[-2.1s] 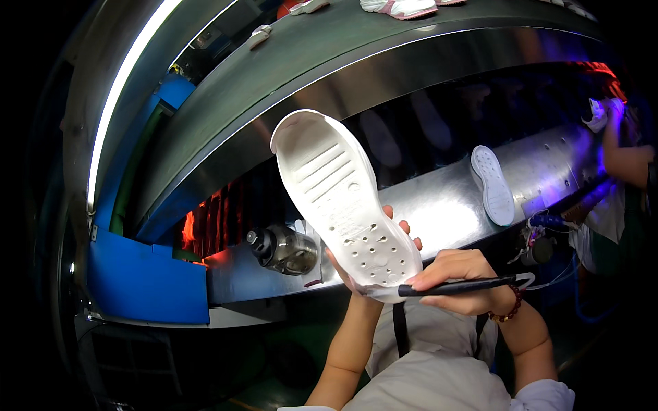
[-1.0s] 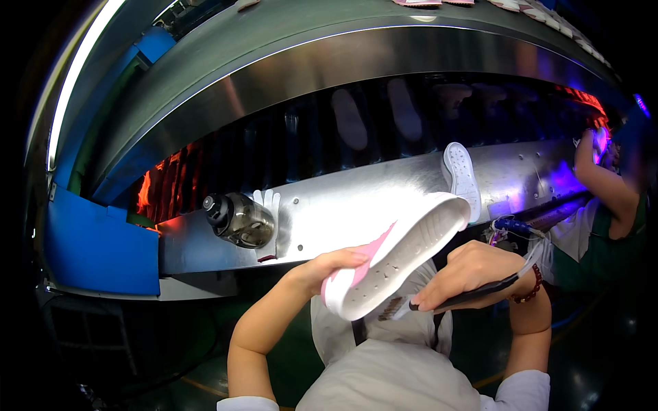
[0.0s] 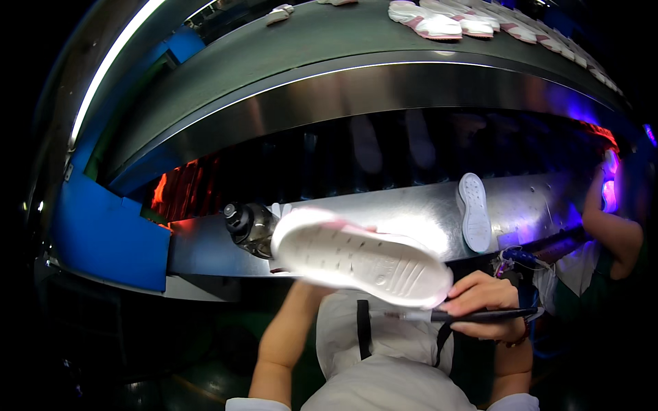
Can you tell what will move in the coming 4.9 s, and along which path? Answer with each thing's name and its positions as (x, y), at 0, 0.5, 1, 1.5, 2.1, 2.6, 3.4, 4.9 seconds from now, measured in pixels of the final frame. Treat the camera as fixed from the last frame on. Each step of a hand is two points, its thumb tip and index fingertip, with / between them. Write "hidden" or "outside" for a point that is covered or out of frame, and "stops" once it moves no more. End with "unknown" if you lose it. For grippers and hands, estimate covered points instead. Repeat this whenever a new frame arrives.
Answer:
black-handled glue brush: (458, 315) (410, 296) (422, 324) (437, 294) (413, 325) (420, 292) (450, 320) (464, 228)
white and pink shoe sole: (360, 259) (372, 247) (358, 238) (343, 224) (357, 196) (364, 189) (419, 271) (399, 245)
left hand: (312, 227)/(362, 225) (336, 231)/(384, 219) (314, 231)/(369, 210) (291, 225)/(351, 194) (305, 248)/(368, 213) (314, 241)/(369, 208) (388, 259)/(399, 277) (362, 243)/(392, 251)
right hand: (451, 322)/(450, 308) (400, 290)/(400, 284) (404, 322)/(400, 311) (422, 302)/(419, 288) (396, 325)/(395, 310) (404, 303)/(399, 287) (431, 326)/(419, 323) (454, 234)/(451, 222)

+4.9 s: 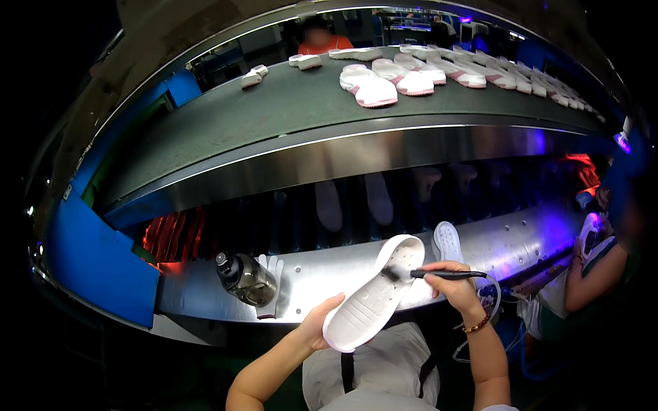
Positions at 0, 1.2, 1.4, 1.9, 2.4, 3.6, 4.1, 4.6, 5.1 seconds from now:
black-handled glue brush: (434, 273) (439, 300) (449, 299) (438, 301) (409, 268) (424, 330) (428, 334) (412, 332) (427, 333)
white and pink shoe sole: (374, 293) (278, 102) stops
white and pink shoe sole: (368, 86) (358, 94) (367, 130) (372, 303) (383, 304) (364, 296) (339, 278) (346, 254) (343, 245)
left hand: (341, 293)/(369, 299) (377, 114)/(362, 101) (351, 142)/(343, 133) (340, 284)/(388, 289) (346, 295)/(386, 288) (319, 290)/(370, 274) (288, 282)/(351, 252) (300, 290)/(365, 254) (307, 277)/(360, 246)
right hand: (425, 279)/(422, 269) (431, 314)/(430, 305) (445, 299)/(445, 292) (437, 301)/(436, 293) (395, 271)/(396, 267) (405, 338)/(400, 327) (412, 343)/(407, 332) (399, 342)/(397, 328) (408, 348)/(401, 336)

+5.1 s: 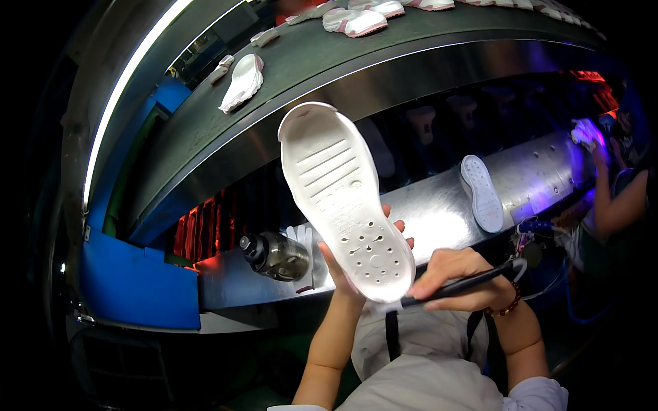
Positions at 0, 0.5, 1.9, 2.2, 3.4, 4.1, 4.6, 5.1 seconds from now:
black-handled glue brush: (447, 288) (461, 278) (482, 290) (456, 251) (478, 274) (452, 285) (465, 297) (472, 268)
white and pink shoe sole: (344, 201) (425, 222) (396, 258) (400, 249) (367, 237) (388, 197) (372, 186) (438, 198)
left hand: (312, 243)/(364, 199) (384, 264)/(413, 231) (345, 243)/(380, 239) (361, 223)/(398, 206) (305, 231)/(354, 189) (342, 254)/(396, 210) (341, 238)/(384, 193) (396, 234)/(418, 214)
right hand: (428, 307)/(418, 293) (451, 301)/(438, 290) (470, 298)/(463, 289) (447, 261)/(444, 248) (463, 295)/(456, 280) (446, 295)/(444, 280) (446, 306)/(439, 292) (462, 284)/(452, 272)

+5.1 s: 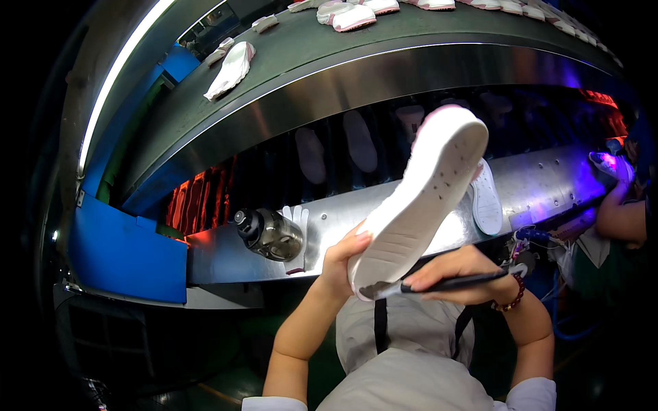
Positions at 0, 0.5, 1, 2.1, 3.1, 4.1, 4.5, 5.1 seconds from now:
black-handled glue brush: (440, 285) (458, 315) (469, 294) (486, 206) (504, 242) (491, 240) (493, 238) (507, 237)
white and pink shoe sole: (419, 203) (426, 250) (415, 262) (414, 239) (262, 53) stops
white and pink shoe sole: (347, 15) (347, 15) (347, 15) (347, 15) (335, 18) (417, 4) stops
white and pink shoe sole: (375, 5) (375, 5) (375, 5) (375, 5) (375, 5) (380, 5) (397, 26) (410, 228)
left hand: (365, 239)/(395, 218) (392, 254)/(410, 249) (385, 260)/(398, 263) (379, 244)/(406, 246) (366, 30)/(340, 24) (376, 24)/(367, 30) (337, 38)/(335, 32) (376, 213)/(404, 220)
right hand: (428, 299)/(418, 286) (450, 309)/(433, 313) (462, 297)/(451, 296) (471, 215)/(468, 206) (500, 242)/(500, 236) (486, 241)/(484, 236) (486, 237)/(486, 226) (500, 239)/(499, 229)

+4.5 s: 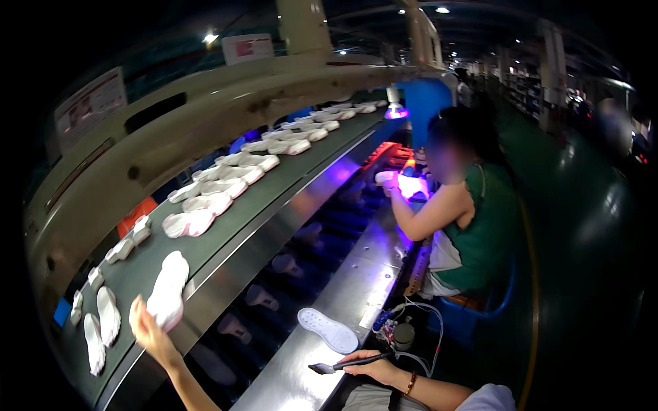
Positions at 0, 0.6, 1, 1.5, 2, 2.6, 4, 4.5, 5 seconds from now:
black-handled glue brush: (352, 363) (359, 354) (307, 376) outside (304, 406) (319, 407) (331, 394) (353, 398) (346, 387)
white and pink shoe sole: (168, 291) (288, 405) (298, 410) (272, 408) outside outside (251, 385) (298, 403) (291, 403)
left hand: (144, 307)/(141, 299) (261, 408)/(288, 397) outside/(303, 391) outside/(281, 396) outside/(279, 394) outside/(250, 394) outside/(274, 388) (296, 408)/(310, 389) (282, 409)/(300, 397)
right hand: (345, 368)/(339, 361) (354, 361)/(348, 355) (304, 379)/(299, 375) outside outside outside outside outside (350, 395)/(338, 397)

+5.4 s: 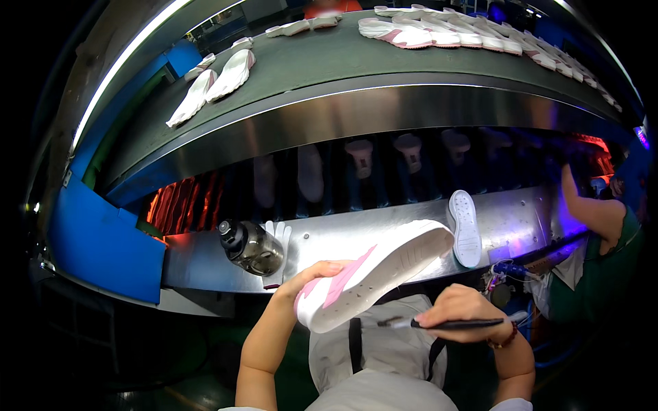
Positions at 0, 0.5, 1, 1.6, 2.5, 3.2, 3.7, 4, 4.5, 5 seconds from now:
black-handled glue brush: (444, 324) (410, 282) (421, 328) (441, 296) (434, 320) (459, 319) (468, 315) (476, 308) (471, 291) (461, 271)
white and pink shoe sole: (372, 275) (376, 274) (356, 261) (361, 222) (368, 205) (424, 270) (415, 285) (409, 280) (414, 266) (413, 236)
left hand: (339, 265)/(365, 265) (334, 246)/(382, 236) (309, 233)/(358, 211) (297, 242)/(361, 215) (324, 250)/(377, 219) (398, 266)/(412, 261) (403, 277)/(408, 272) (389, 277)/(396, 270) (380, 273)/(402, 268) (387, 242)/(407, 239)
right hand: (432, 328)/(426, 320) (404, 289)/(403, 279) (402, 325)/(399, 313) (435, 306)/(434, 291) (411, 335)/(406, 323) (442, 328)/(432, 327) (457, 316)/(447, 316) (466, 312)/(458, 309) (464, 303)/(455, 287) (455, 279)/(454, 271)

